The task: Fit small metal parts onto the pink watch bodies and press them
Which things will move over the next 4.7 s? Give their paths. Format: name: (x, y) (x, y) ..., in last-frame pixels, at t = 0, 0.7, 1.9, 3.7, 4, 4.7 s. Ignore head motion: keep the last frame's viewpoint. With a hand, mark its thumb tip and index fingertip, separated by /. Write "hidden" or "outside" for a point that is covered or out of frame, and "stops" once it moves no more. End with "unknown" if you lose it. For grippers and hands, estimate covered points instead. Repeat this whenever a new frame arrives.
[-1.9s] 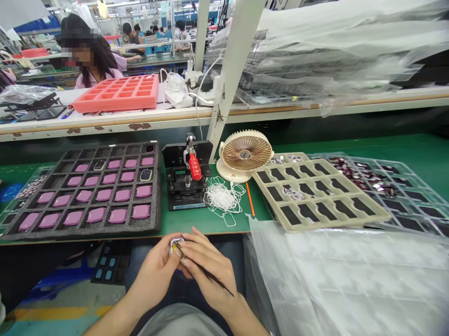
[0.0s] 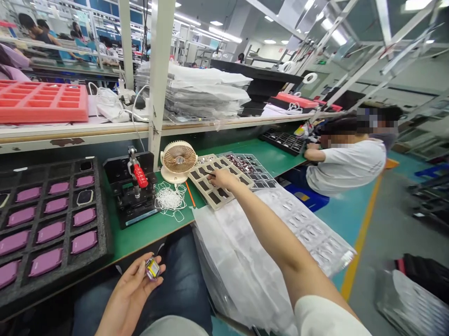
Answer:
pink watch body: (152, 269) (152, 246) (143, 260) hidden (174, 273) (157, 281)
black tweezers: (211, 174) (190, 243) (166, 252) (306, 219) (310, 216) (187, 256)
pink watch back cover: hidden hidden hidden hidden (296, 218) (166, 262)
left hand: (149, 263)/(151, 254) (147, 247)/(146, 239) (143, 270)/(134, 260) unknown
right hand: (208, 179)/(211, 178) (175, 243)/(175, 245) (154, 256)/(157, 271) (297, 220)/(303, 223) (291, 217)/(295, 218) (171, 264)/(172, 265)

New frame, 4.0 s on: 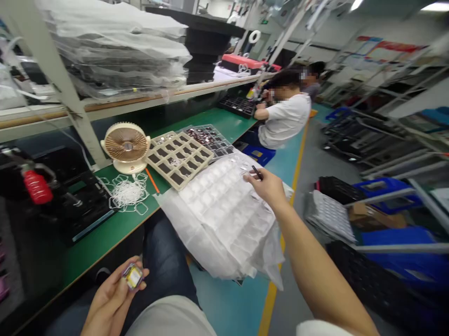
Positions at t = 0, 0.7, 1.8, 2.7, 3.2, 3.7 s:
pink watch body: (133, 276) (102, 300) (102, 278) (109, 276) (94, 229) (85, 243)
black tweezers: (257, 173) (140, 256) (129, 285) (131, 276) (106, 243) (84, 213)
red press lever: (37, 186) (37, 186) (37, 186) (37, 186) (45, 181) outside
pink watch back cover: (247, 177) (115, 273) (102, 276) (109, 275) (94, 229) (85, 243)
left hand: (128, 273)/(134, 258) (94, 307)/(109, 277) (92, 280)/(96, 264) (104, 278)/(109, 272) (94, 234)/(100, 226) (82, 247)/(87, 231)
right hand: (243, 178)/(246, 177) (120, 274)/(127, 270) (110, 284)/(106, 268) (109, 257)/(126, 278) (51, 205)/(24, 188) (82, 208)/(71, 211)

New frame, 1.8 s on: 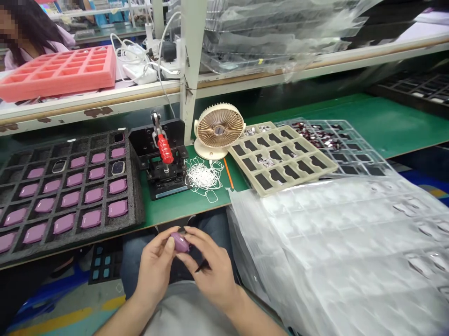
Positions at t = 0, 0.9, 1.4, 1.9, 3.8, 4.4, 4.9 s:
pink watch body: (180, 244) (184, 246) (175, 199) (168, 206) hidden (165, 179) hidden
black tweezers: (201, 266) (202, 258) (187, 217) (174, 183) outside (154, 112) hidden
red press lever: (165, 149) (165, 149) (163, 148) (144, 91) (144, 91) (148, 88) (164, 149)
pink watch back cover: (180, 243) (184, 245) (175, 199) (168, 206) hidden (165, 179) hidden
left hand: (173, 241)/(174, 229) (178, 244)/(185, 242) (173, 202)/(179, 198) (164, 208)/(170, 197) (170, 188)/(167, 174) (167, 210)/(172, 196) (111, 138)/(113, 137)
right hand: (184, 253)/(185, 238) (187, 230)/(195, 256) (169, 170)/(159, 149) (174, 178)/(166, 177) outside/(16, 147) (131, 107)/(126, 73) (198, 184)/(188, 181)

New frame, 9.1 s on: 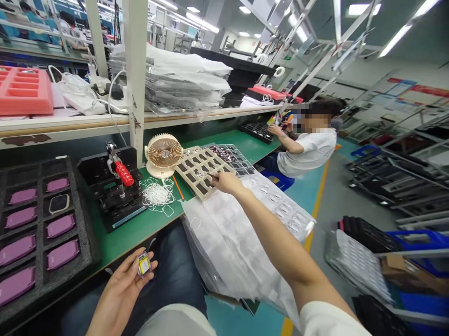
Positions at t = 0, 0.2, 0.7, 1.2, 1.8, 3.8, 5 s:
pink watch body: (143, 265) (144, 265) (145, 248) (136, 255) (140, 255) (189, 269) (153, 265)
black tweezers: (214, 176) (212, 179) (207, 187) (162, 250) (162, 258) (246, 232) (179, 281)
pink watch back cover: hidden hidden hidden hidden hidden (230, 227) (154, 263)
left hand: (140, 260)/(143, 249) (140, 259)/(143, 250) (136, 249)/(138, 237) (136, 261)/(126, 251) (138, 263)/(129, 253) (186, 268)/(187, 255) (155, 275)/(149, 252)
right hand: (211, 181)/(215, 183) (210, 185)/(214, 184) (196, 191)/(197, 197) (146, 252)/(150, 256) (145, 261)/(149, 257) (231, 225)/(232, 229) (163, 273)/(157, 268)

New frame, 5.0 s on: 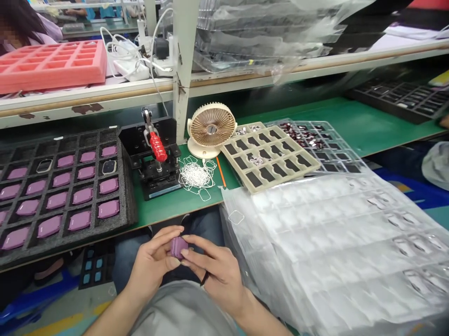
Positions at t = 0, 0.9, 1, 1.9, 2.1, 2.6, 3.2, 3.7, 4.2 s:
pink watch body: hidden hidden hidden (156, 178) (160, 178) (179, 178) (130, 159) (89, 143) (89, 143)
pink watch body: (179, 248) (179, 232) (179, 230) (161, 204) (162, 209) hidden hidden hidden (153, 179)
black tweezers: (204, 278) (196, 228) (196, 224) (173, 179) (177, 182) (185, 187) (134, 156) (55, 110) (140, 86)
pink watch back cover: hidden hidden hidden (156, 178) (160, 178) (179, 178) (130, 159) (89, 143) (89, 143)
pink watch back cover: (180, 246) (179, 231) (178, 229) (161, 204) (162, 209) hidden hidden hidden (153, 179)
left hand: (179, 259)/(177, 234) (178, 236)/(173, 219) (177, 242)/(180, 225) (163, 206)/(165, 199) (163, 211)/(166, 203) (159, 183)/(164, 174) (174, 188)/(168, 175) (165, 187)/(162, 173) (156, 229)/(164, 214)
right hand: (188, 260)/(182, 254) (183, 230)/(191, 244) (183, 224)/(189, 238) (168, 172)/(162, 172) (163, 181)/(158, 176) (185, 185)/(176, 172) (79, 157)/(83, 148) (60, 109)/(74, 111) (118, 82)/(115, 80)

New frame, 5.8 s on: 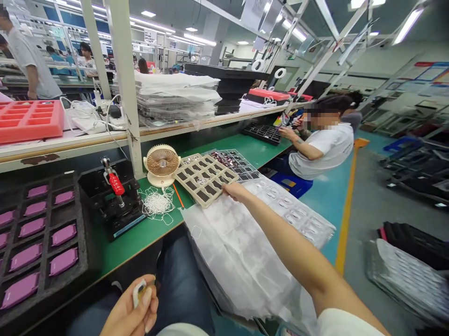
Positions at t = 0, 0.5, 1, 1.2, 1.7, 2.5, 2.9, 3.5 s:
white watch body: (139, 293) (138, 289) (141, 288) (134, 291) (133, 267) (132, 286) (138, 289) (138, 267)
black tweezers: hidden hidden hidden hidden (194, 178) (167, 270) (167, 263) (158, 270)
beige compartment tray: (206, 179) (220, 173) stops
left hand: (149, 290)/(153, 278) (141, 276)/(148, 272) (137, 276)/(142, 272) (129, 278)/(137, 273) (128, 262)/(131, 257) (133, 287)/(126, 283) (137, 290)/(130, 285) (136, 265)/(135, 250)
right hand: (221, 187)/(225, 190) (237, 172)/(241, 171) (181, 170)/(185, 167) (181, 169)/(185, 166) (180, 184)/(181, 184) (142, 288)/(142, 281) (143, 294)/(148, 279) (139, 275)/(139, 261)

